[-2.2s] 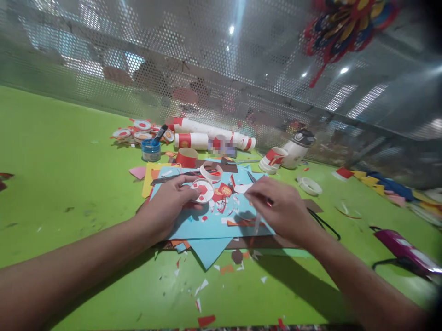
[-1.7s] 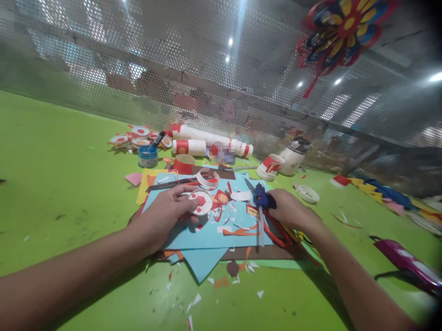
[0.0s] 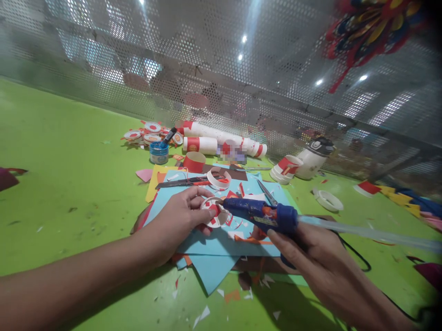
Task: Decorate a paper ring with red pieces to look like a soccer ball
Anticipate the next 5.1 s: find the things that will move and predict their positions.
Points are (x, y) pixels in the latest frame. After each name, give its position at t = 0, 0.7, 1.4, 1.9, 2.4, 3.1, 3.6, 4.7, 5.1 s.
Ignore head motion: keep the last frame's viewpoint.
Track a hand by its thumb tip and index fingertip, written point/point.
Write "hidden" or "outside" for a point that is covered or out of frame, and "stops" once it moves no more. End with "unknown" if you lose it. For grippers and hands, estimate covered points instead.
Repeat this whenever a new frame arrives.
white paper disc with red patches: (213, 212) (214, 214) (214, 214) (214, 215) (213, 213) (212, 207) (208, 199) (207, 201) (209, 204)
blue hot glue gun: (267, 215) (266, 215) (266, 216) (266, 217) (267, 222) (278, 200) (278, 207) stops
small red paper piece: (209, 230) (209, 230) (209, 230) (209, 230) (209, 230) (209, 230) (209, 230) (221, 222) (224, 219)
left hand: (229, 212)/(216, 201) (226, 212)/(216, 204) (226, 213)/(216, 204) (224, 211)/(216, 204) (223, 210)/(215, 201) (221, 205)/(210, 194) (215, 201)/(210, 188) (213, 203)/(208, 189) (215, 204)/(212, 193)
right hand: (267, 232)/(264, 247) (267, 233)/(266, 248) (267, 233)/(265, 247) (267, 234)/(267, 248) (271, 236)/(263, 244) (282, 206)/(277, 193) (286, 211)/(285, 199) (216, 227)/(214, 235) (230, 223)/(224, 227)

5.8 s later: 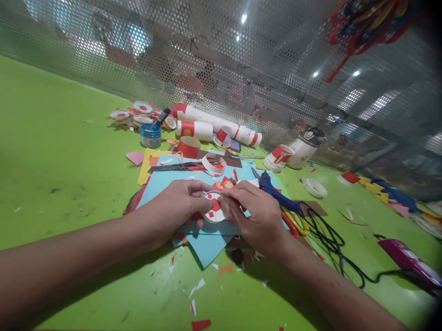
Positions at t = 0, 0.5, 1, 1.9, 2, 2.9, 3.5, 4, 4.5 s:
left hand: (221, 205)/(220, 198) (221, 207)/(220, 205) (221, 207)/(219, 204) (225, 205)/(222, 196) (225, 205)/(223, 197) (229, 205)/(222, 195) stops
right hand: (226, 198)/(219, 198) (225, 201)/(218, 203) (226, 203)/(218, 202) (238, 210)/(226, 209) (238, 211)/(226, 212) (239, 214)/(223, 206) (238, 215)/(223, 200) stops

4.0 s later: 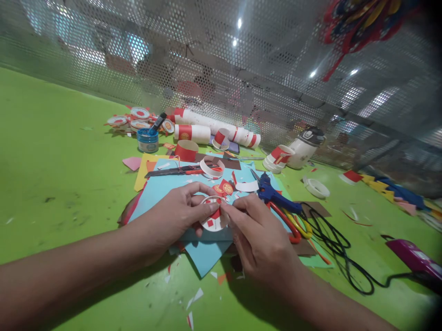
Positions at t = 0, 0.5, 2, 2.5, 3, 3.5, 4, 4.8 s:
left hand: (227, 204)/(218, 200) (227, 206)/(218, 201) (222, 216)/(219, 202) (222, 215)/(218, 204) (222, 214)/(219, 201) (221, 215)/(219, 202) (226, 209)/(219, 202) (226, 210)/(218, 206)
right hand: (233, 221)/(218, 204) (234, 221)/(219, 205) (232, 220)/(216, 204) (231, 221)/(216, 205) (238, 219)/(219, 204) (238, 218)/(222, 210) (236, 223)/(219, 215) (233, 222)/(218, 211)

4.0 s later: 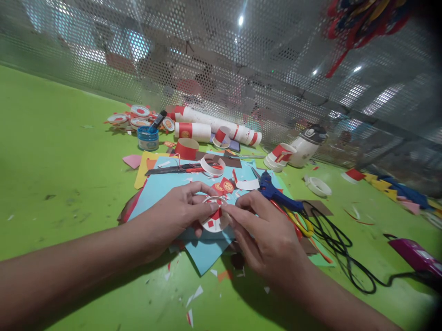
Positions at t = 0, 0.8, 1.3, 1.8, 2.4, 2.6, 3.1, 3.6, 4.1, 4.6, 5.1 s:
left hand: (226, 207)/(219, 200) (226, 208)/(218, 203) (222, 208)/(217, 204) (221, 213)/(218, 202) (223, 218)/(220, 200) (222, 219)/(221, 202) (224, 218)/(221, 203) (223, 215)/(221, 199) (224, 210)/(224, 188) (227, 211)/(226, 191) (227, 212)/(226, 193)
right hand: (236, 220)/(219, 213) (233, 219)/(218, 209) (234, 219)/(219, 213) (235, 218)/(221, 217) (234, 219)/(219, 210) (234, 219)/(218, 209) (233, 219)/(217, 209) (247, 214)/(231, 199) (240, 209)/(228, 199) (232, 215)/(217, 199) (231, 215)/(217, 199)

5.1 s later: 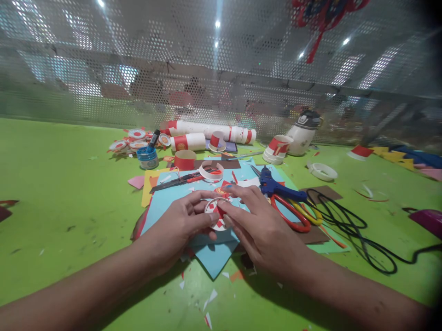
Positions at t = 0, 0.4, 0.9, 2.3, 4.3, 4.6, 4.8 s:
white paper disc with red patches: (218, 214) (220, 214) (222, 214) (227, 224) (203, 190) (212, 200) (213, 203)
blue hot glue gun: (274, 186) (274, 186) (274, 186) (274, 186) (300, 158) (303, 171) (281, 197)
left hand: (226, 215)/(225, 197) (226, 214)/(225, 194) (215, 209)/(226, 197) (234, 243)/(239, 206) (218, 201)/(207, 180) (218, 213)/(213, 186) (221, 216)/(214, 190)
right hand: (230, 218)/(216, 205) (242, 206)/(229, 192) (230, 206)/(224, 202) (228, 210)/(221, 206) (300, 171)/(295, 160) (292, 185)/(280, 185) (280, 215)/(269, 210)

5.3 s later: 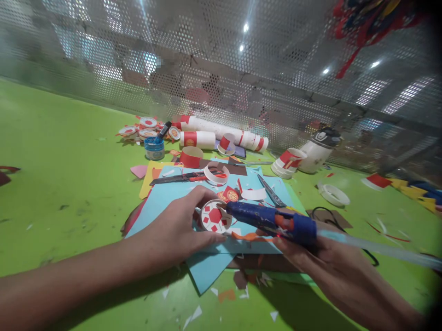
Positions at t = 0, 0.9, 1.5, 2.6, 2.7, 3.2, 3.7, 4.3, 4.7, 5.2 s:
white paper disc with red patches: (215, 217) (216, 218) (216, 219) (216, 215) (217, 215) (209, 200) (191, 176) (193, 181) (195, 182) (203, 195)
blue hot glue gun: (278, 222) (278, 222) (279, 223) (303, 242) (330, 228) (285, 192) (278, 204) stops
small red paper piece: hidden hidden hidden hidden hidden hidden (202, 230) (200, 228) (201, 228) (227, 214)
left hand: (223, 235)/(219, 207) (222, 238)/(219, 208) (224, 239)/(220, 209) (229, 233)/(217, 209) (229, 232)/(218, 210) (224, 214)/(209, 190) (211, 183)/(201, 168) (210, 191)/(199, 173) (210, 190)/(199, 173) (223, 211)/(214, 188)
right hand: (273, 240)/(256, 229) (276, 238)/(267, 250) (276, 238)/(269, 248) (294, 248)/(280, 223) (310, 240)/(300, 210) (285, 196)/(284, 186) (296, 199)/(290, 189) (210, 224)/(209, 231) (211, 225)/(212, 238) (228, 212)/(229, 221)

